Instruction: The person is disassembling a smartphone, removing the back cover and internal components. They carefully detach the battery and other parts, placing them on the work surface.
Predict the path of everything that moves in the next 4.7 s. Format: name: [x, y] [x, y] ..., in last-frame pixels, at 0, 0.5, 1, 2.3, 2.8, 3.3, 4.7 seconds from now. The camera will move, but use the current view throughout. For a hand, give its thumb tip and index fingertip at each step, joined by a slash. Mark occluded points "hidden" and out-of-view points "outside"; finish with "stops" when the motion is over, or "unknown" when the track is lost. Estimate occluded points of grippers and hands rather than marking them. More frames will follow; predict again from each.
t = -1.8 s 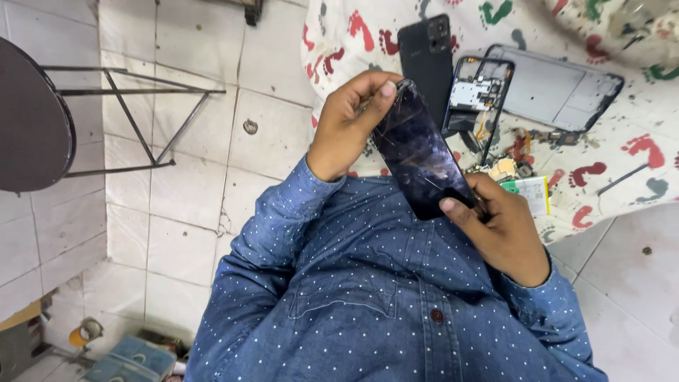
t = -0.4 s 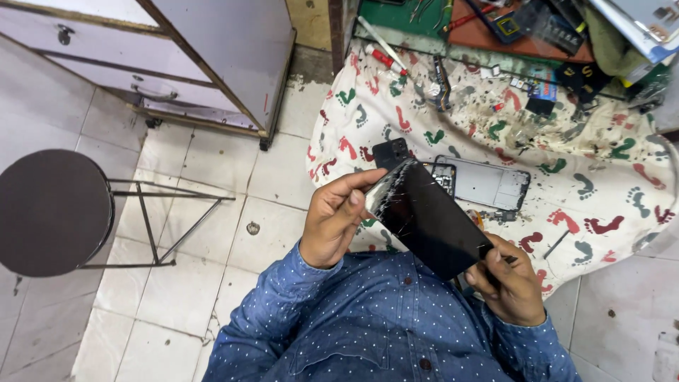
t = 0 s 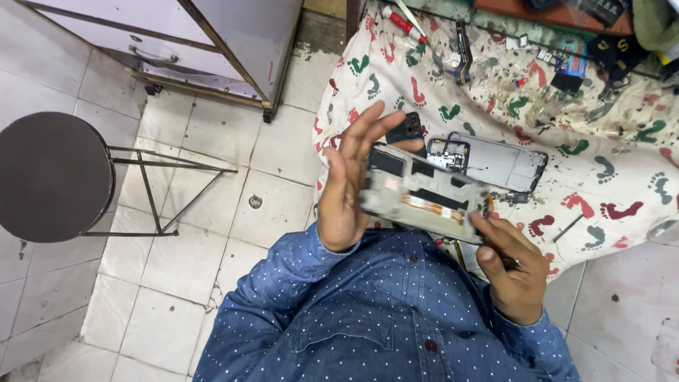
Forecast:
cracked phone screen assembly: [426, 195] [413, 206] [431, 211] [447, 281] [444, 281] [434, 275] [449, 272]
metal tweezers: [509, 262] [504, 287] [521, 258] hidden hidden hidden [502, 237]
left hand: [324, 157]/[379, 114] [307, 155]/[395, 146] [369, 198]/[403, 160] [439, 256]/[454, 237] [434, 257]/[448, 237] [427, 250]/[441, 232] [460, 252]/[474, 221]
right hand: [482, 252]/[484, 219] [468, 272]/[487, 242] [500, 234]/[504, 214] [441, 260]/[428, 247] [482, 242]/[450, 247] [464, 247]/[454, 250] [491, 253]/[487, 237]

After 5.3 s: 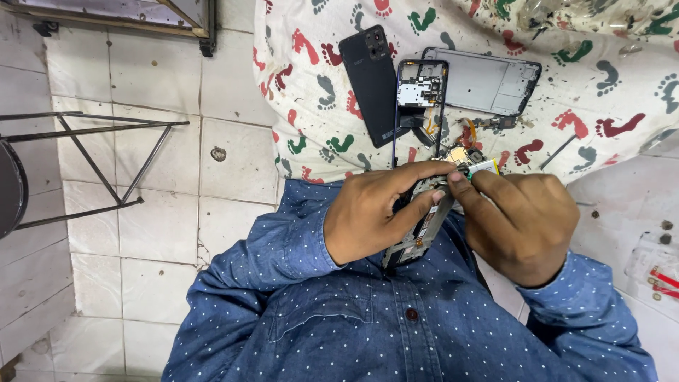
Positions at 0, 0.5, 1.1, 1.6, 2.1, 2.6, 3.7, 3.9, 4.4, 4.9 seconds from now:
cracked phone screen assembly: [420, 221] [432, 222] [431, 224] [425, 223] [415, 205] [412, 204] [390, 154] [391, 154] [407, 142] hidden
metal tweezers: [472, 178] [461, 191] [462, 195] [464, 185] [450, 192] [490, 173] [461, 222] [467, 220] [500, 193] hidden
left hand: [440, 196]/[447, 160] [447, 212]/[454, 156] [446, 220]/[457, 169] [439, 204]/[448, 186] [420, 166]/[424, 152] [408, 179]/[419, 144] [365, 121]/[360, 85] [365, 124]/[360, 85] [353, 122]/[353, 77] [358, 114]/[369, 76]
right hand: [474, 195]/[455, 173] [479, 207]/[481, 200] [482, 212]/[485, 203] [479, 203]/[478, 195] [436, 197]/[442, 178] [463, 162]/[472, 157] [430, 236]/[430, 209] [434, 227]/[431, 204] [476, 181]/[452, 169] outside

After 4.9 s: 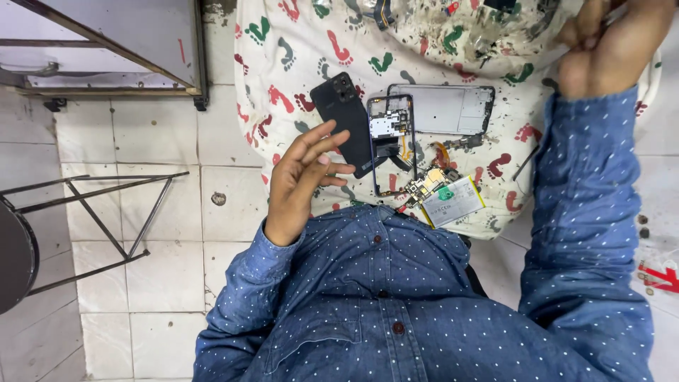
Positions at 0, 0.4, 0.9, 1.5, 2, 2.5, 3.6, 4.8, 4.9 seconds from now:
silver phone chassis with black rim: [440, 109] [440, 109] [440, 109] [444, 110] [435, 113] [511, 71] [317, 159] [320, 165] [321, 165]
dark blue hollow phone frame: [393, 145] [393, 145] [393, 145] [393, 145] [393, 145] [393, 145] [379, 142] [422, 101] [422, 101]
left hand: [323, 159]/[329, 124] [324, 157]/[334, 130] [323, 153]/[333, 131] [319, 155]/[328, 134] [320, 157]/[331, 137] [319, 157]/[328, 137] [295, 149]/[288, 128] [302, 153]/[298, 135] [302, 153]/[298, 135]
right hand: outside [557, 47]/[551, 56] [469, 137]/[467, 117] [470, 122]/[504, 90] [478, 117]/[504, 83] [555, 92]/[576, 70] [406, 161]/[415, 163] [429, 212]/[426, 199] [421, 219]/[419, 203]

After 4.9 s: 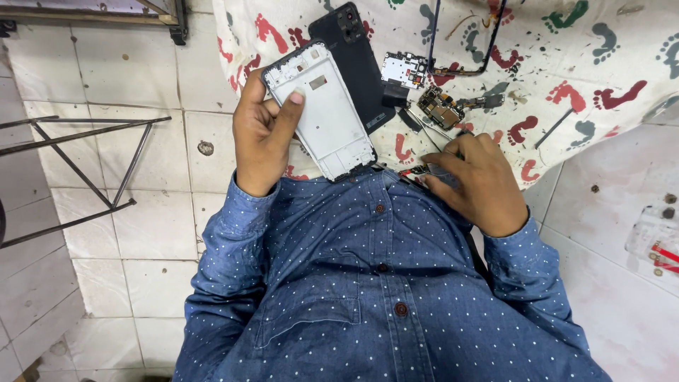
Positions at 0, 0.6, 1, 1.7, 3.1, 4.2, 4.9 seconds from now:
silver phone chassis with black rim: [319, 111] [294, 97] [289, 98] [355, 170] [366, 138] [339, 68] [326, 70]
small thin flex cable: hidden [368, 160] [346, 163] [413, 168] [403, 183] [397, 113] [379, 109]
left hand: [297, 94]/[293, 71] [267, 84]/[259, 59] [261, 83]/[252, 55] [347, 147]/[349, 115] [389, 190]/[374, 126] [371, 126]/[346, 44] [352, 125]/[326, 43]
right hand: [431, 179]/[430, 161] [399, 181]/[395, 160] [366, 179]/[349, 165] [420, 160]/[415, 148] [413, 187]/[429, 151] [398, 126]/[423, 73] [388, 113]/[418, 56]

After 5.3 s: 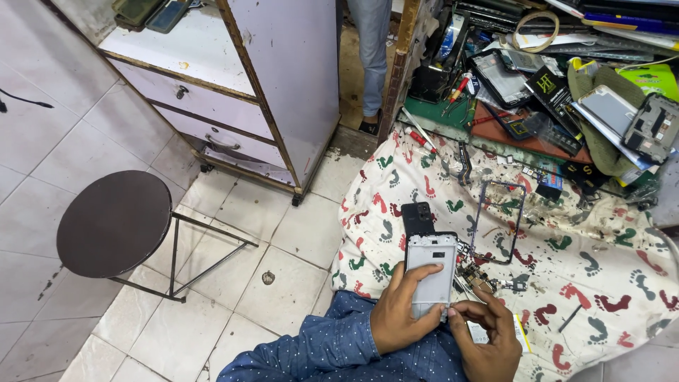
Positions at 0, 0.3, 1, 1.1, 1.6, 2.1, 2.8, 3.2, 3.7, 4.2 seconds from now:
silver phone chassis with black rim: [431, 276] [418, 261] [407, 267] [407, 268] [406, 270] [406, 263] [404, 258] [407, 259] [406, 270] [404, 272]
small thin flex cable: [448, 310] [445, 300] [444, 301] [443, 301] [443, 302] [439, 304] [436, 301] [439, 302] [443, 310] [443, 318]
left hand: [437, 309]/[436, 265] [434, 299]/[425, 253] [430, 301]/[417, 265] [432, 303]/[417, 266] [431, 303]/[418, 269] [428, 304]/[417, 272] [427, 304]/[413, 273] [430, 305]/[418, 276] stops
right hand: [452, 314]/[479, 290] [454, 305]/[483, 279] [451, 307]/[497, 280] [449, 310]/[496, 282] [447, 309]/[495, 283] [444, 316]/[492, 287] [439, 318]/[478, 282] [446, 312]/[477, 280] [449, 318]/[486, 299] [449, 327]/[485, 311]

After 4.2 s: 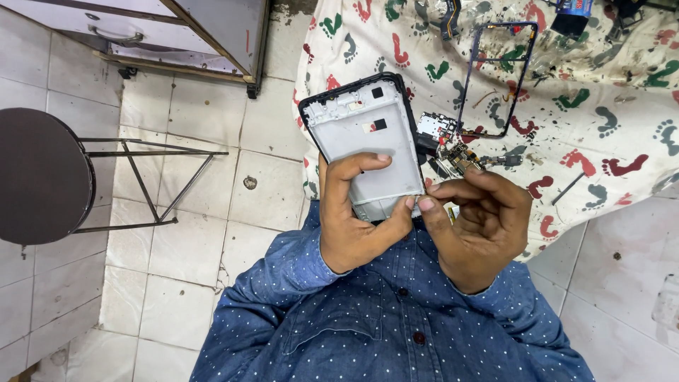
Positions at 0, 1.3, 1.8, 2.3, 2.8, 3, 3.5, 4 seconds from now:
silver phone chassis with black rim: [363, 146] [377, 173] [367, 163] [375, 174] [371, 168] [369, 166] [371, 162] [367, 151]
small thin flex cable: [419, 195] hidden [433, 190] [435, 189] [436, 188] [434, 187] [434, 185] [426, 183]
left hand: [406, 200]/[377, 158] [408, 209]/[396, 186] [403, 207]/[383, 178] [411, 209]/[395, 189] [406, 208]/[387, 181] [407, 206]/[385, 178] [405, 206]/[384, 174] [401, 199]/[375, 154]
right hand: [427, 202]/[474, 176] [436, 192]/[436, 181] [428, 192]/[434, 168] [436, 194]/[437, 179] [431, 192]/[436, 176] [426, 191]/[433, 174] [425, 194]/[431, 180] [421, 197]/[426, 173]

